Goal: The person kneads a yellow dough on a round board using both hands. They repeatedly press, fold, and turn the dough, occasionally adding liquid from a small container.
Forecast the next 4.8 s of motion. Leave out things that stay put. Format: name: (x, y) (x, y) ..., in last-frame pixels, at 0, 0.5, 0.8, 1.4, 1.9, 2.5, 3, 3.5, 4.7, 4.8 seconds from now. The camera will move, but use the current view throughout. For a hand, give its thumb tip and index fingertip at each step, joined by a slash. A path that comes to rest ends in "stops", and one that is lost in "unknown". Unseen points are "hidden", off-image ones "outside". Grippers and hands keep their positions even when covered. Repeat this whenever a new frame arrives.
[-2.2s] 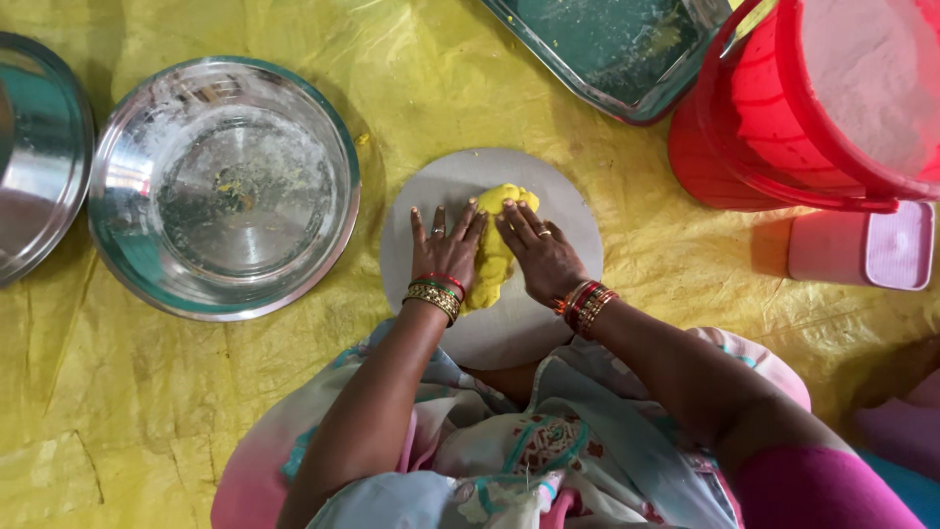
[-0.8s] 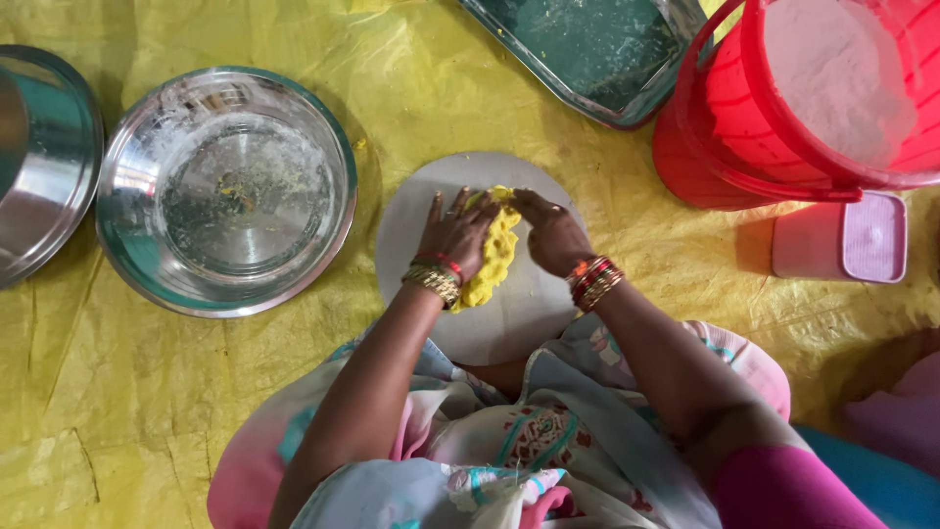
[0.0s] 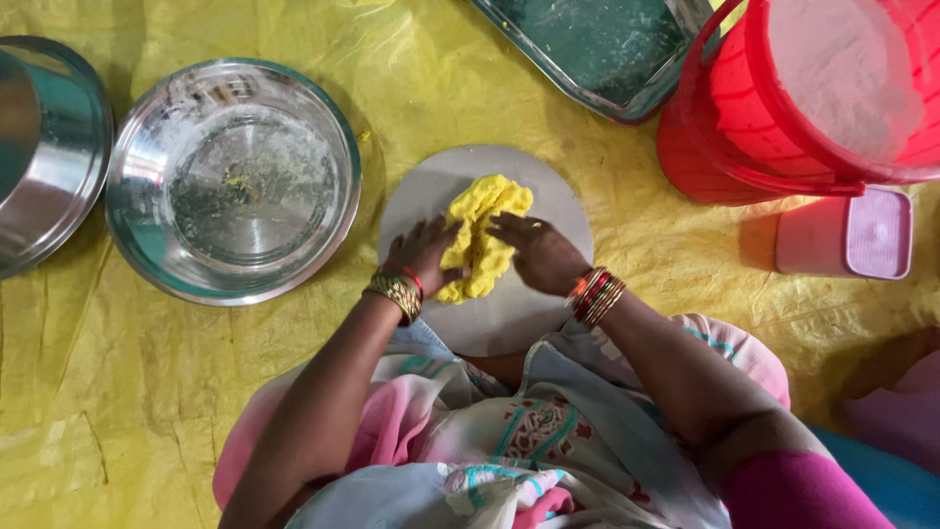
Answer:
small pink plastic container: (836, 237) (836, 237) (836, 237) (823, 237) (771, 253) (679, 240) (701, 241) stops
pink plastic lid: (878, 232) (878, 232) (878, 232) (867, 222) (808, 242) (697, 227) (702, 222) (544, 271) (448, 194) (448, 197)
left hand: (465, 275)/(460, 218) (443, 286)/(452, 226) (430, 255)/(423, 204) (410, 247)/(390, 192) (410, 250)/(393, 196) (410, 246)/(393, 195) (434, 250)/(424, 198) (509, 276)/(511, 263) (428, 211)/(427, 203) (428, 212)/(428, 203)
right hand: (525, 256)/(496, 227) (509, 285)/(493, 251) (600, 255)/(599, 222) (795, 246)/(913, 205) (762, 274)/(828, 222) (679, 276)/(712, 207) (732, 220)/(731, 206) (592, 273)/(584, 248) (596, 225)/(591, 229) (539, 237)/(539, 245)

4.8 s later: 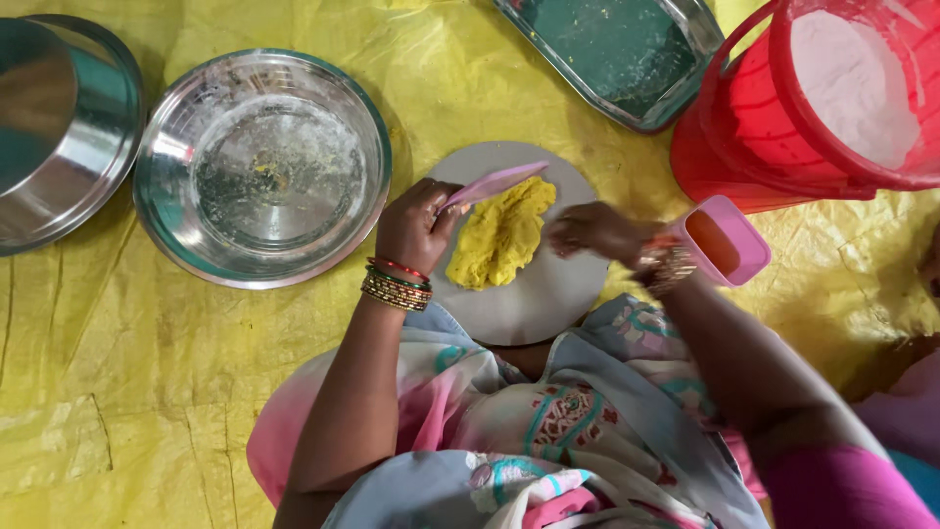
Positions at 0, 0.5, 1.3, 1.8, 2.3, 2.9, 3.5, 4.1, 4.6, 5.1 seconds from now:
yellow dough: (501, 235) (485, 203) (466, 230) (470, 229) (493, 221) (495, 222) (505, 225) (512, 226) (498, 244) (498, 244)
pink plastic lid: (495, 182) (656, 193) (713, 251) (716, 246) (730, 246) (715, 223) (517, 186) (522, 190) (518, 191) (511, 184)
left hand: (460, 203)/(460, 195) (568, 218)/(587, 204) (644, 244)/(654, 239) (651, 263)/(652, 254) (653, 252)/(666, 250) (640, 218)/(646, 207) (467, 205)/(464, 202) (476, 203)/(476, 201) (478, 205)/(471, 201) (466, 202)/(468, 202)
right hand: (558, 236)/(556, 245) (487, 269)/(483, 259) (919, 270)/(888, 264) (919, 269)/(883, 261) (496, 268)/(490, 258) (470, 267)/(467, 248) (493, 261)/(483, 242) (498, 264)/(488, 252) (535, 202)/(541, 185) (534, 199)/(526, 190)

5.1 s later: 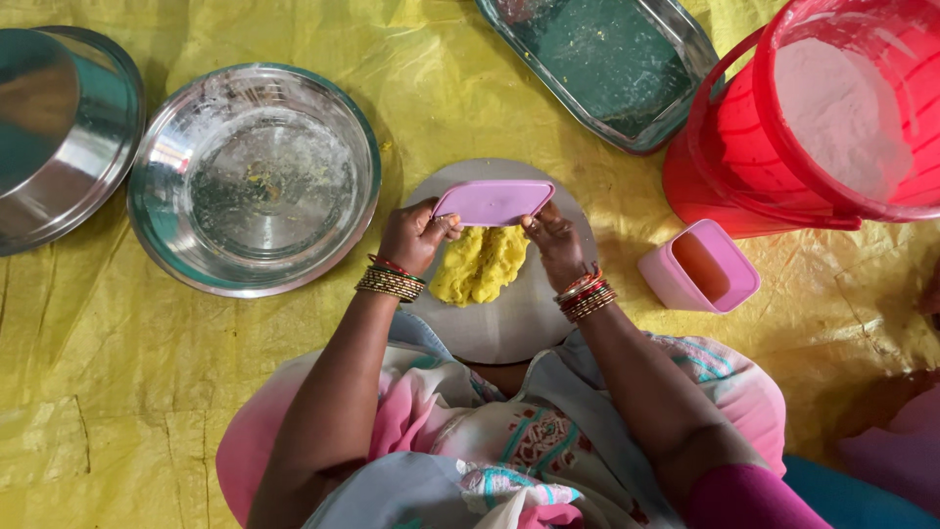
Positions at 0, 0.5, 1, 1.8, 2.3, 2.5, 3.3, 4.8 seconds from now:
yellow dough: (480, 262) (480, 262) (480, 262) (474, 253) (465, 239) (464, 236) (463, 237) (457, 241)
pink plastic lid: (493, 203) (489, 202) (489, 218) (495, 218) (674, 307) (662, 287) (665, 286) (681, 299)
left hand: (455, 218)/(458, 217) (458, 220)/(462, 221) (455, 231)/(456, 226) (436, 225)/(445, 212) (626, 293)/(658, 286) (622, 270)/(650, 269) (631, 279)/(648, 249) (633, 332)/(717, 290)
right hand: (524, 216)/(516, 207) (501, 223)/(494, 220) (529, 213)/(525, 206) (476, 249)/(473, 241) (454, 273)/(451, 257) (447, 273)/(446, 258) (450, 268)/(443, 257) (445, 268)/(439, 261)

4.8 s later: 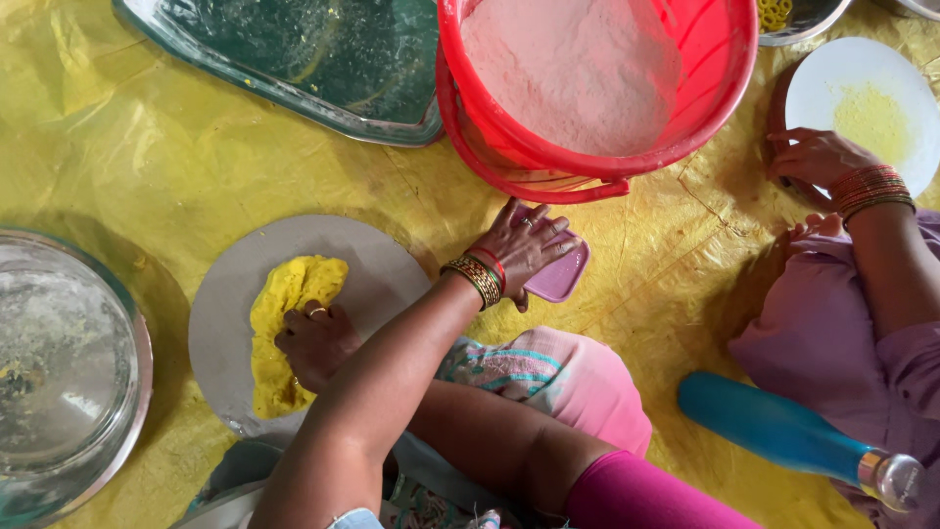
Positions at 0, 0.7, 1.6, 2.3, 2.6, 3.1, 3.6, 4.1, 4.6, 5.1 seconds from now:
small pink plastic container: (540, 257) (540, 257) (540, 257) (540, 257) (540, 257) (540, 257) (522, 243) (502, 236) stops
pink plastic lid: (549, 260) (551, 260) (544, 241) (545, 243) (544, 239) (538, 243) (534, 236) (511, 228) stops
left hand: (519, 312)/(578, 237) (525, 308)/(586, 250) (565, 308)/(588, 263) (571, 300)/(586, 267) (578, 308)/(594, 250) (576, 290)/(604, 259) (573, 279)/(600, 246) (538, 289)/(558, 250) (538, 277)/(560, 247) (545, 276)/(566, 246)
right hand: (292, 351)/(285, 343) (297, 350)/(290, 343) (304, 350)/(294, 337) (304, 354)/(294, 342) (303, 352)/(298, 341) (301, 356)/(291, 345) (305, 355)/(295, 343) (303, 352)/(294, 340) (304, 354)/(297, 343) (313, 354)/(305, 340)

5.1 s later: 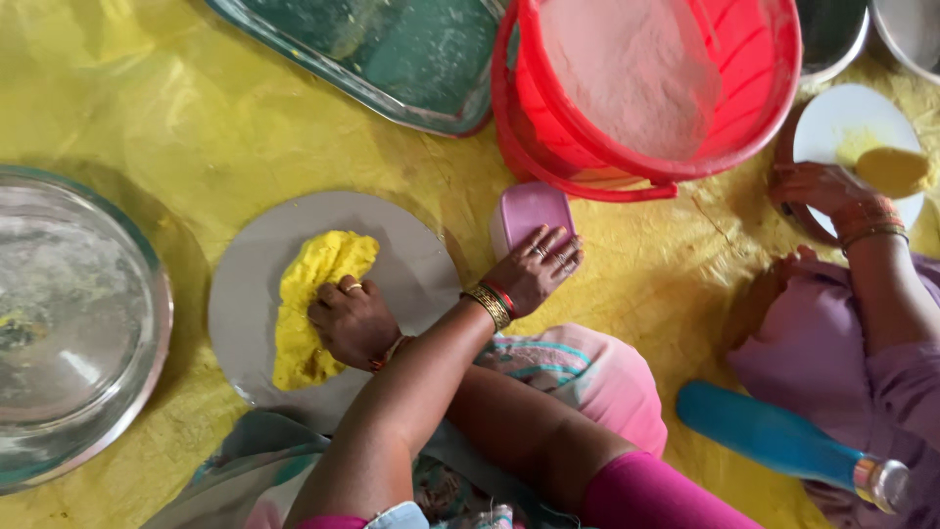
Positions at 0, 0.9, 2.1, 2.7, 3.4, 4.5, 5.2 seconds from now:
yellow dough: (311, 297) (355, 276) (364, 277) (368, 276) (370, 295) (372, 296) (360, 303)
left hand: (556, 278)/(579, 251) (365, 341)/(316, 285) (388, 323)/(334, 297) (386, 313)/(330, 284) (376, 283)/(349, 242) (334, 259)/(335, 240) (369, 369)/(340, 262)
right hand: (324, 333)/(318, 318) (369, 294)/(355, 223) (359, 260)/(347, 221) (399, 319)/(356, 268) (416, 304)/(379, 293) (365, 275)/(370, 232) (384, 345)/(353, 255)

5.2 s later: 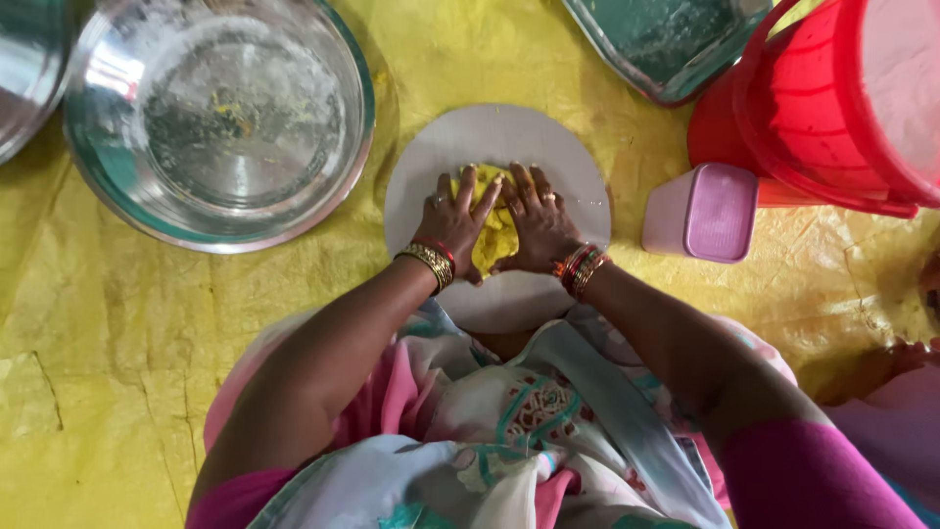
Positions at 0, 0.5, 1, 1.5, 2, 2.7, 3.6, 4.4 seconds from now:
left hand: (477, 285)/(496, 178) (494, 243)/(489, 184) (492, 204)/(477, 166) (479, 258)/(482, 185) (457, 284)/(483, 193) (494, 213)/(474, 170) (478, 236)/(477, 191) (487, 254)/(488, 201)
right hand: (493, 271)/(503, 179) (502, 237)/(507, 183) (497, 202)/(513, 170) (509, 239)/(516, 178) (498, 264)/(516, 185) (507, 207)/(519, 170) (528, 229)/(530, 211) (496, 256)/(508, 202)

